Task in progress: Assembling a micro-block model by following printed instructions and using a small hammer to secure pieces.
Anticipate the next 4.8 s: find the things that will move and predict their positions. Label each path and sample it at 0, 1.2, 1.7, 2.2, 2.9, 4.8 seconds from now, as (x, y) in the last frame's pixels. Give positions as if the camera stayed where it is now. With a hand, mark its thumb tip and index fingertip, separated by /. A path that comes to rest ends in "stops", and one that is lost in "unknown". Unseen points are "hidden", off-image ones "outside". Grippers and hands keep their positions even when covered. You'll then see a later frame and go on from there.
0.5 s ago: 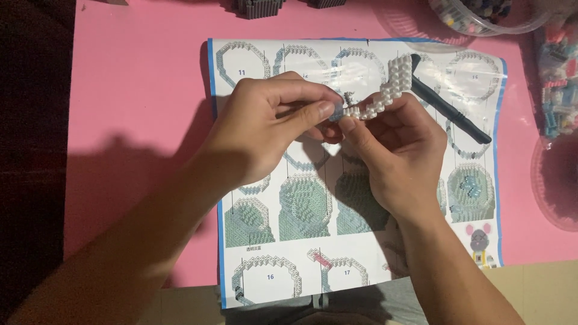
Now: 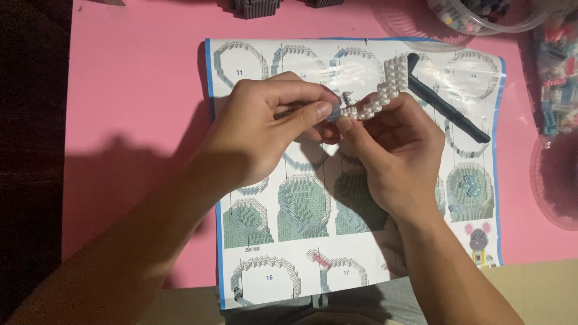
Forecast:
white micro-block strip with blue end: (383, 95) (388, 95) (388, 95) (389, 95) (388, 95) (371, 76)
left hand: (328, 109)/(341, 100) (332, 108)/(339, 98) (332, 108)/(341, 97) (331, 109)/(343, 98) (331, 108)/(342, 101) (319, 97)/(318, 99)
right hand: (342, 121)/(357, 120) (346, 120)/(360, 112) (347, 121)/(362, 113) (347, 121)/(364, 114) (345, 120)/(362, 115) (555, 175)/(520, 174)

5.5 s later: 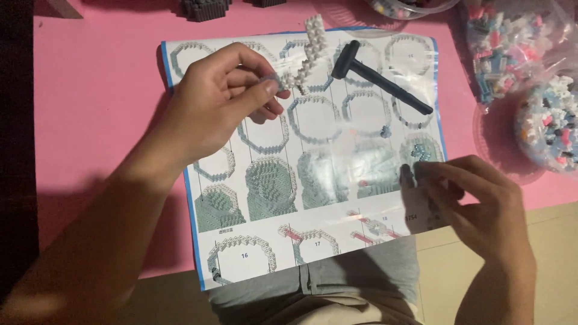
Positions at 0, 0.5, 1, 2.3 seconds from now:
white micro-block strip with blue end: (308, 61) (305, 107) (301, 143) (296, 124)
small blue-grey micro-block: (418, 169) (397, 146) (368, 116) (306, 118)
left hand: (275, 86)/(272, 85) (282, 95)/(283, 97) (292, 113)/(293, 115) (296, 108)/(304, 108)
right hand: (433, 183)/(424, 165) (463, 157)/(464, 149) (372, 129)/(377, 111) (312, 123)/(316, 113)

